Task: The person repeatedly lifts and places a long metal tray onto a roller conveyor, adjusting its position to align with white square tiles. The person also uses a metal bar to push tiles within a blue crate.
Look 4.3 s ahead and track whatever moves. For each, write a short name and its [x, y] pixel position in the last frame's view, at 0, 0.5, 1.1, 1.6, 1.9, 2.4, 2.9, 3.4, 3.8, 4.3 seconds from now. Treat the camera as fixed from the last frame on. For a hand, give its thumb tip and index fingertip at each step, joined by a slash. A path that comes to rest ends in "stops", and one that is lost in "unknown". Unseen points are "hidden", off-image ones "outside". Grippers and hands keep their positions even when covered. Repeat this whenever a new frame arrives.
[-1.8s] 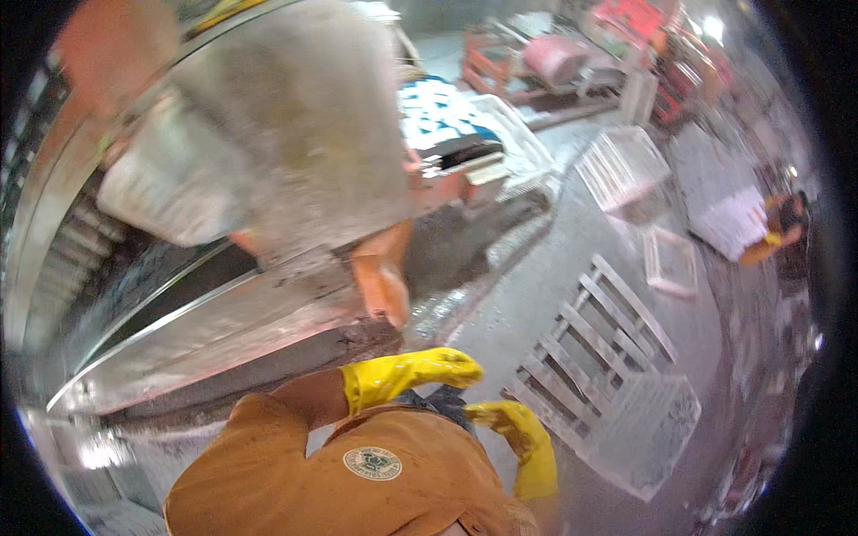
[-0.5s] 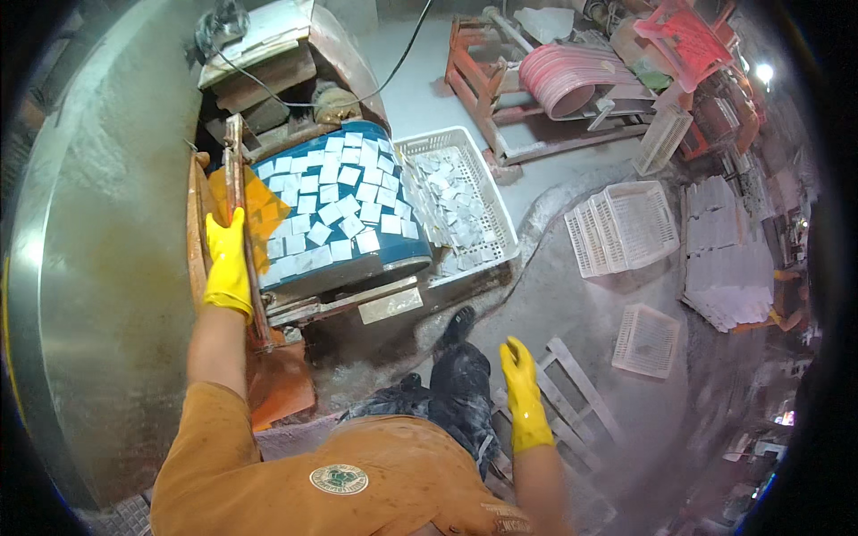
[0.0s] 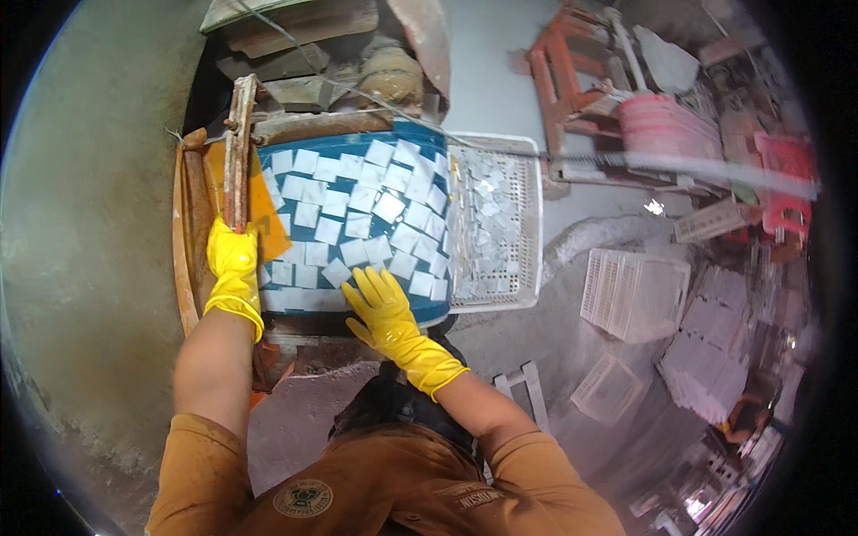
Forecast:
black handheld electric air blower: outside outside outside outside [413, 217] [464, 427] [453, 416] [444, 410] [441, 413] [439, 419]
left hand: [252, 224]/[233, 213] [267, 228]/[233, 219] [271, 232]/[239, 225] [260, 227]/[230, 220] [261, 225]/[234, 218] [264, 213]/[240, 204] [263, 255]/[237, 254] [262, 256]/[234, 252] [259, 252]/[232, 251] [258, 250]/[232, 251]
right hand: [358, 317]/[352, 282] [471, 277]/[467, 248] outside outside [447, 191]/[423, 199] [477, 437]/[478, 434] [451, 410]/[462, 411] [437, 401]/[452, 407] [424, 401]/[443, 411] [420, 409]/[441, 417]

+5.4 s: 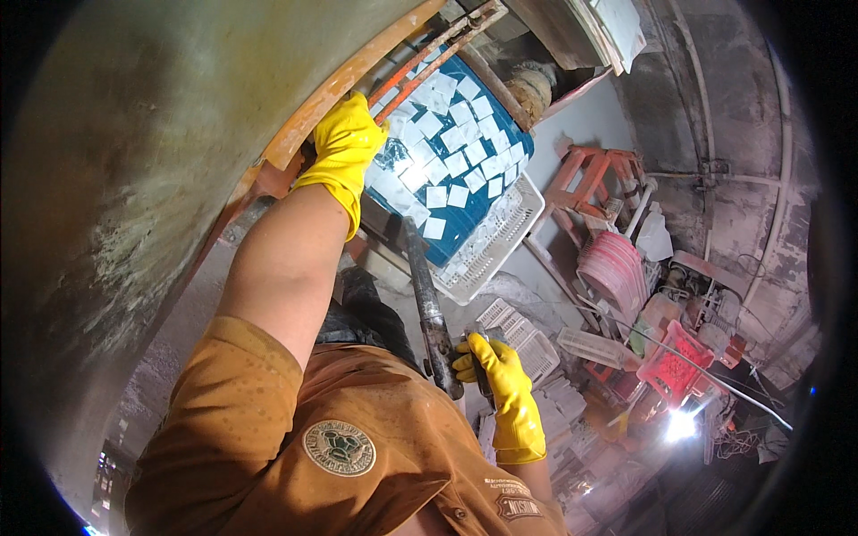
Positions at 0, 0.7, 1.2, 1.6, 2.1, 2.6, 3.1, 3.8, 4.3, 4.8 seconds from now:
black handheld electric air blower: [440, 351] [448, 337] [449, 327] [443, 331] [440, 334] [427, 339] [401, 349] [410, 339] [439, 308] [538, 238]
left hand: [385, 125]/[353, 101] [381, 126]/[351, 101] [378, 126]/[349, 105] [375, 123]/[346, 103] [371, 121]/[343, 99] [370, 118]/[344, 99] [357, 111]/[339, 74] [393, 63]/[386, 27] [391, 65]/[382, 27] [384, 71]/[373, 33]
right hand: [475, 336]/[462, 350] [484, 321]/[470, 337] [485, 311]/[470, 329] [481, 317]/[464, 333] [478, 324]/[460, 337] [465, 330]/[449, 342] [434, 350]/[419, 358] [446, 332]/[427, 343] [471, 286]/[450, 305] [538, 253]/[542, 250]

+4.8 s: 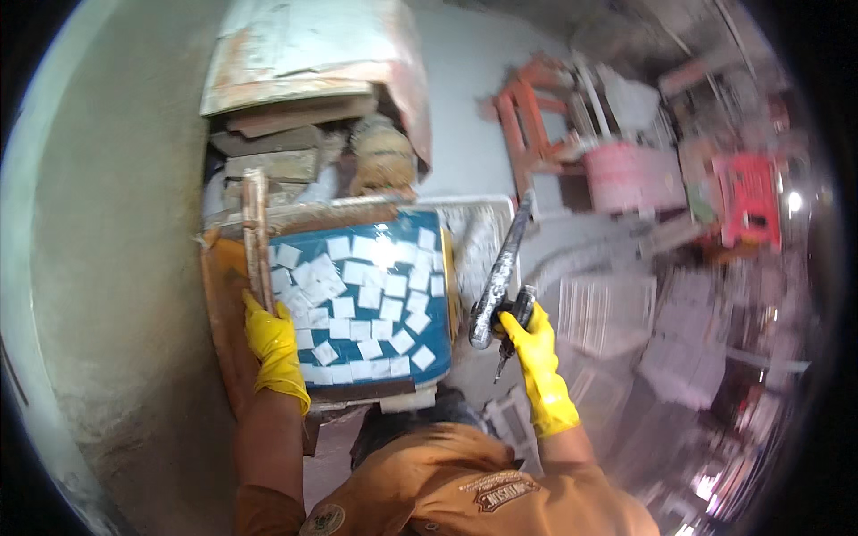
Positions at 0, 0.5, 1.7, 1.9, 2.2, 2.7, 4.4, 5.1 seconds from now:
black handheld electric air blower: [496, 301] [154, 29] hidden hidden hidden [131, 142] hidden hidden
left hand: [277, 302]/[244, 288] [289, 308]/[252, 293] [277, 298]/[244, 285] [278, 298]/[242, 285] [294, 308]/[250, 294] [374, 424]/[345, 407] [358, 524]/[358, 525] [308, 530]/[312, 530]
right hand: [503, 318]/[510, 305] outside [422, 339]/[445, 329] [423, 338]/[444, 328] [426, 334]/[445, 324] [426, 315]/[442, 304] [189, 504]/[167, 496] [128, 440]/[104, 421]

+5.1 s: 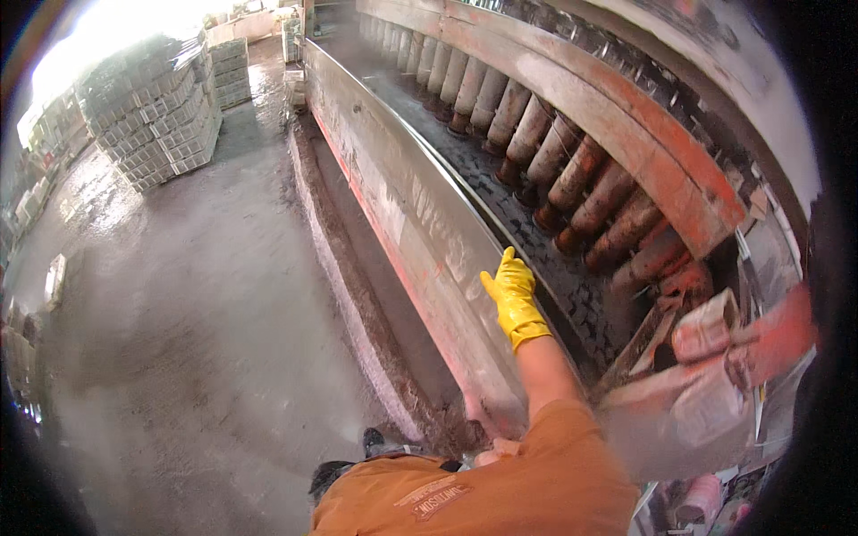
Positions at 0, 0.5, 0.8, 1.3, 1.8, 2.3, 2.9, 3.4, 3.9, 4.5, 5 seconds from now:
left hand: [301, 511]/[293, 513] [243, 424]/[240, 430] [215, 357]/[213, 364] [215, 220]/[214, 226] [202, 247]/[198, 256] [206, 156]/[203, 161] [215, 144]/[213, 148] [267, 84]/[267, 83] [334, 64]/[338, 62] [342, 79]/[349, 77] [333, 80]/[343, 78]
right hand: [482, 274]/[512, 245] [483, 225]/[496, 230] [502, 229]/[511, 243] [428, 145]/[439, 141] [355, 92]/[366, 75] [346, 80]/[359, 79] [326, 69]/[335, 73] [329, 67]/[333, 69] [340, 72]/[335, 78] stops

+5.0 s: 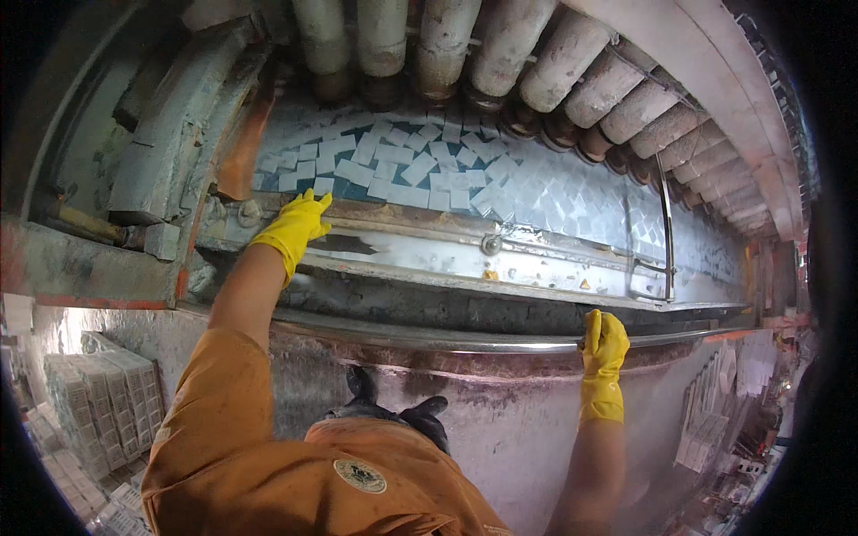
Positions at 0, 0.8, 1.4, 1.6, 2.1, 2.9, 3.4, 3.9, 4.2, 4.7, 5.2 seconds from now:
left hand: [326, 227]/[327, 193] [270, 262]/[251, 262] [248, 245]/[229, 243] [249, 244]/[229, 245] [247, 238]/[226, 235] [242, 226]/[227, 228] [244, 243]/[227, 245] [243, 255]/[228, 256] [250, 252]/[232, 253] [248, 255]/[228, 255] [254, 255]/[236, 258]
right hand: [595, 311]/[593, 322] [608, 295]/[610, 303] [623, 287]/[629, 293] [624, 287]/[632, 288] [628, 286]/[643, 282] [632, 274]/[655, 260] [632, 286]/[658, 275] [630, 294]/[656, 284] [638, 297]/[662, 287] [631, 300]/[654, 291] [633, 300]/[656, 293]

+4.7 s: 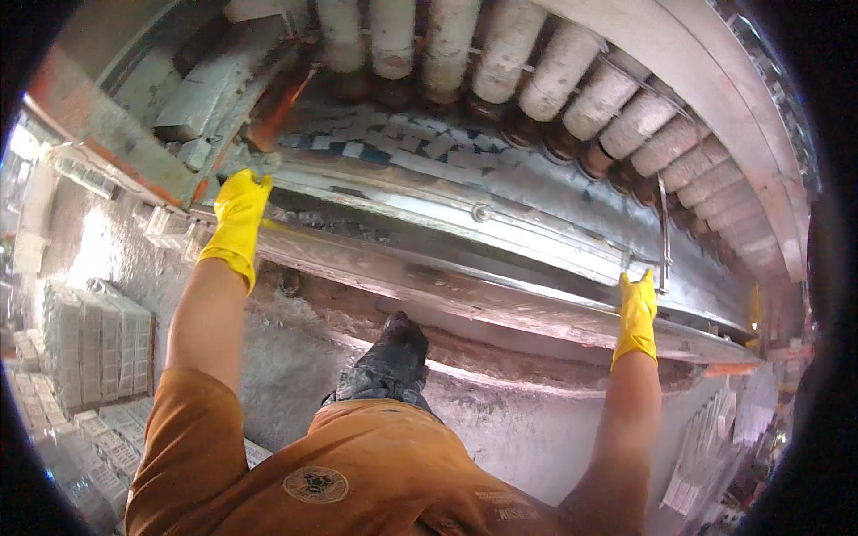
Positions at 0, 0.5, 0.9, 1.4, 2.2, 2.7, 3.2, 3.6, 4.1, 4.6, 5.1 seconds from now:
left hand: [270, 177]/[252, 178] [274, 177]/[258, 180] [273, 177]/[258, 179] [272, 173]/[255, 174] [268, 168]/[253, 171] [266, 159]/[251, 162] [267, 150]/[252, 153] [267, 150]/[252, 154] [268, 159]/[253, 161] [266, 166]/[251, 168] [268, 172]/[253, 176]
right hand: [624, 276]/[649, 272] [626, 277]/[651, 276] [626, 275]/[651, 274] [627, 269]/[652, 267] [629, 261]/[652, 259] [632, 250]/[657, 248] [633, 242]/[658, 238] [631, 235]/[654, 237] [634, 252]/[659, 249] [632, 260]/[654, 259] [632, 268]/[654, 266]

